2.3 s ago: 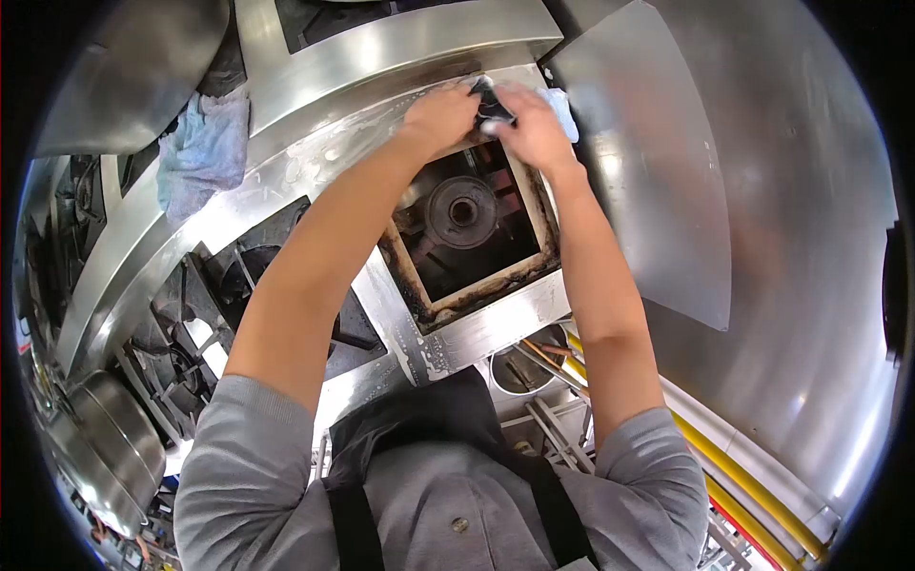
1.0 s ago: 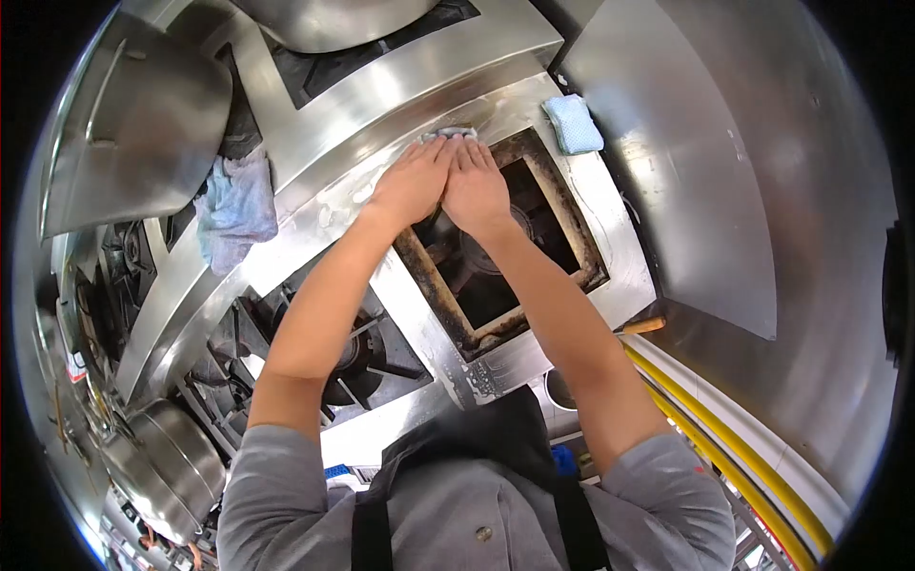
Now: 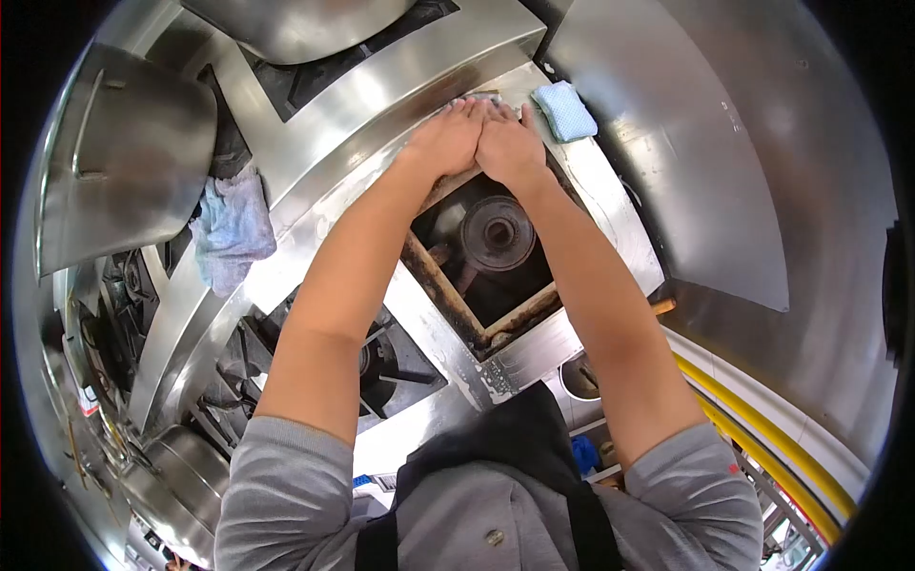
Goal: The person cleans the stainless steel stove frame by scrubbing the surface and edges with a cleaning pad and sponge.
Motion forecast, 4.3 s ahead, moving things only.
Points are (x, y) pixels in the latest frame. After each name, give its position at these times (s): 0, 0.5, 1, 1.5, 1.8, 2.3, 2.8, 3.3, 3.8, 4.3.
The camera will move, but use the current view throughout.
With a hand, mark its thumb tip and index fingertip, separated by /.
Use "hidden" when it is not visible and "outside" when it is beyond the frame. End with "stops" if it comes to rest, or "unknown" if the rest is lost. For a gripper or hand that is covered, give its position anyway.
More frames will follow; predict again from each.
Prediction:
dark soapy scouring pad: (483, 100) (472, 120) (478, 122) (477, 112) (458, 127) (472, 114) (482, 101) (482, 105) (482, 105) (474, 108)
left hand: (472, 144)/(481, 100) (462, 166)/(467, 122) (466, 167)/(473, 123) (466, 158)/(476, 113) (448, 178)/(451, 131) (466, 153)/(464, 115) (477, 140)/(471, 101) (474, 133)/(472, 96) (499, 126)/(488, 106) (483, 130)/(474, 107)
right hand: (482, 136)/(483, 104) (474, 157)/(475, 120) (479, 156)/(481, 125) (478, 149)/(481, 116) (458, 168)/(456, 133) (476, 148)/(467, 119) (487, 136)/(479, 105) (488, 133)/(485, 106) (621, 246)/(632, 222) (647, 288)/(661, 273)

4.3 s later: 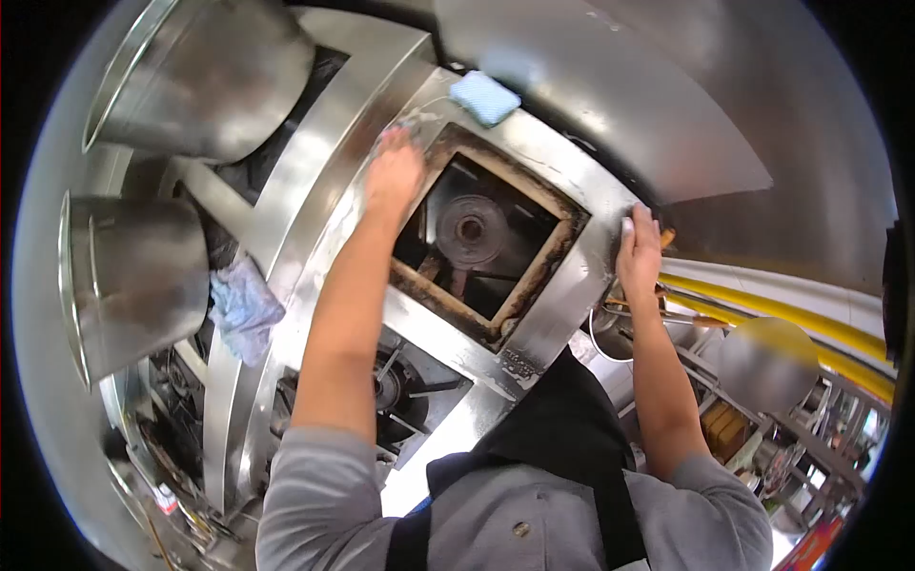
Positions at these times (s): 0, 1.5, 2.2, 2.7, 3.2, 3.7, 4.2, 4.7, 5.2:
dark soapy scouring pad: (402, 131) (407, 139) (405, 156) (395, 162) (398, 151) (404, 128) (414, 126) (418, 121) (430, 112)
left hand: (417, 146)/(403, 130) (426, 156)/(408, 140) (424, 175)/(404, 160) (411, 175)/(397, 159) (415, 173)/(401, 156) (423, 145)/(406, 125) (428, 149)/(413, 125) (429, 150)/(415, 124) (438, 134)/(428, 118)
right hand: (629, 224)/(637, 205) (601, 211)/(621, 182) (595, 208)/(622, 180) (591, 209)/(622, 182) (591, 215)/(623, 186) (588, 210)/(622, 181) (589, 212)/(622, 183) (589, 211)/(622, 182) (594, 211)/(631, 186)

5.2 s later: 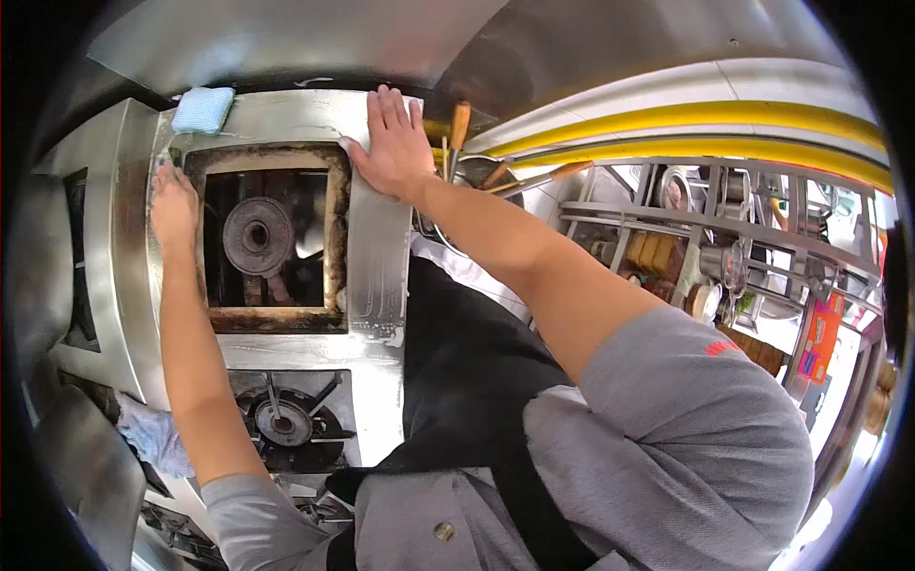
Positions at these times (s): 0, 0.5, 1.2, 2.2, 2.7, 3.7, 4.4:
dark soapy scouring pad: (166, 161) (162, 183) (160, 261) (166, 260) (153, 200) (164, 230) (155, 193)
left hand: (181, 175)/(169, 166) (178, 188)/(164, 183) (183, 260)/(162, 253) (188, 262)/(164, 256) (170, 199)/(160, 196) (184, 233)/(166, 225) (173, 199)/(159, 194)

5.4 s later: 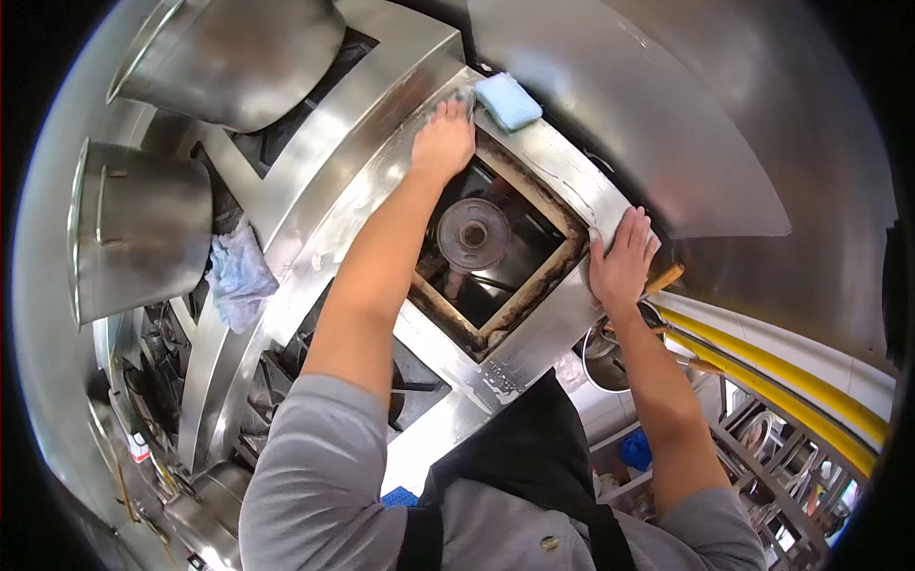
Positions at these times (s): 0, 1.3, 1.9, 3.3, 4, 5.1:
dark soapy scouring pad: (456, 101) (398, 164) (400, 154) (362, 199) (398, 176) (371, 201)
left hand: (469, 123)/(456, 104) (413, 179)/(401, 163) (416, 171)/(405, 151) (379, 219)/(368, 195) (410, 197)/(399, 167) (389, 216)/(375, 193)

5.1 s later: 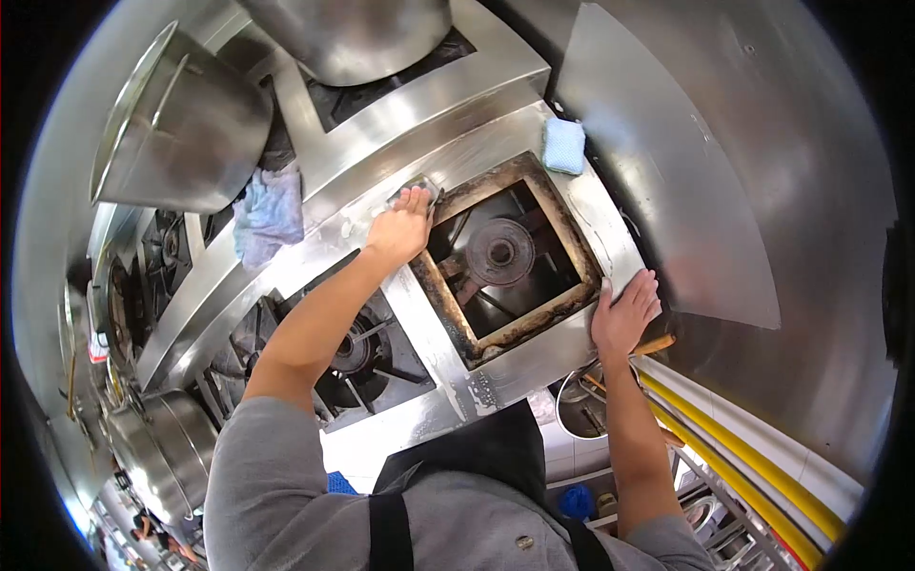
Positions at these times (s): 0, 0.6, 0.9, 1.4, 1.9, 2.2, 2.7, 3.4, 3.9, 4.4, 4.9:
dark soapy scouring pad: (420, 191) (432, 185) (468, 157) (451, 156) (445, 163) (394, 202) (458, 166) (427, 180) (471, 170) (484, 161) (427, 199)
left hand: (433, 210)/(426, 185) (439, 206)/(435, 183) (474, 179)/(473, 155) (454, 178)/(447, 163) (449, 184)/(444, 164) (400, 221)/(392, 197) (466, 186)/(463, 164) (434, 201)/(432, 177) (473, 197)/(473, 169) (489, 184)/(487, 159) (404, 230)/(408, 193)
right hand: (609, 288)/(649, 270) (610, 286)/(649, 269) (609, 286)/(647, 269) (609, 285)/(647, 269) (608, 284)/(647, 269) (608, 286)/(648, 269) (610, 284)/(649, 269) (610, 286)/(649, 269) (608, 286)/(647, 268) (610, 286)/(647, 269) (472, 238)/(472, 180)

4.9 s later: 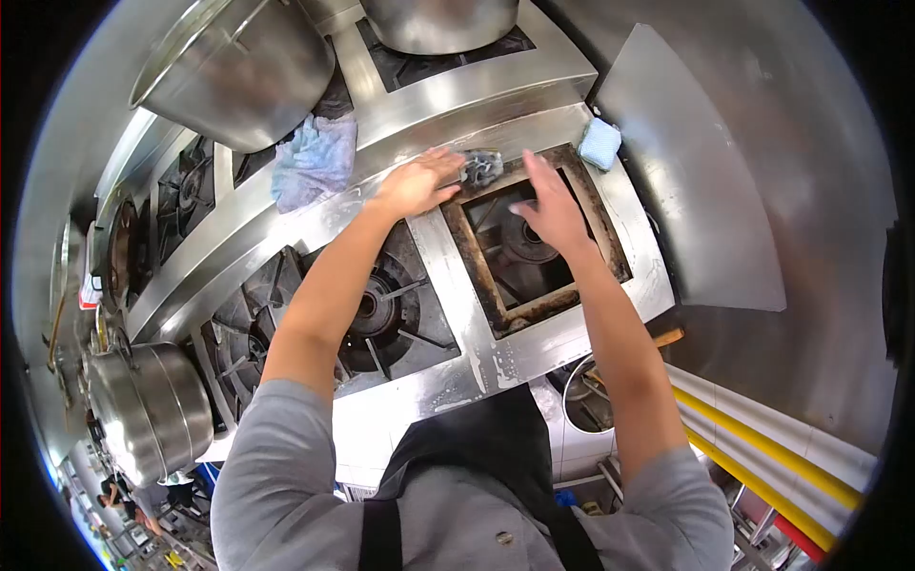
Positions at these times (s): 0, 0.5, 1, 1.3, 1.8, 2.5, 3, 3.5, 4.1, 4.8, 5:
dark soapy scouring pad: (480, 167) (534, 117) (514, 128) (518, 121) (495, 133) (534, 123) (558, 111) (590, 138) (601, 141) (526, 128) (544, 120)
light blue sponge: (599, 143) (599, 143) (599, 143) (599, 143) (599, 143) (599, 143) (599, 143) (625, 193) (635, 203) stops
blue-purple cloth: (315, 161) (331, 149) (369, 148) stops
left hand: (454, 192)/(462, 159) (344, 141)/(323, 138) (381, 123)/(369, 119) stops
right hand: (519, 207)/(530, 153) (528, 130)/(523, 113) (516, 145)/(509, 124) (511, 140)/(506, 120) (489, 150)/(478, 137) (533, 137)/(526, 125) (561, 117)/(546, 109) (590, 154)/(579, 137) (599, 157)/(586, 137) (529, 143)/(517, 128) (537, 136)/(530, 121)

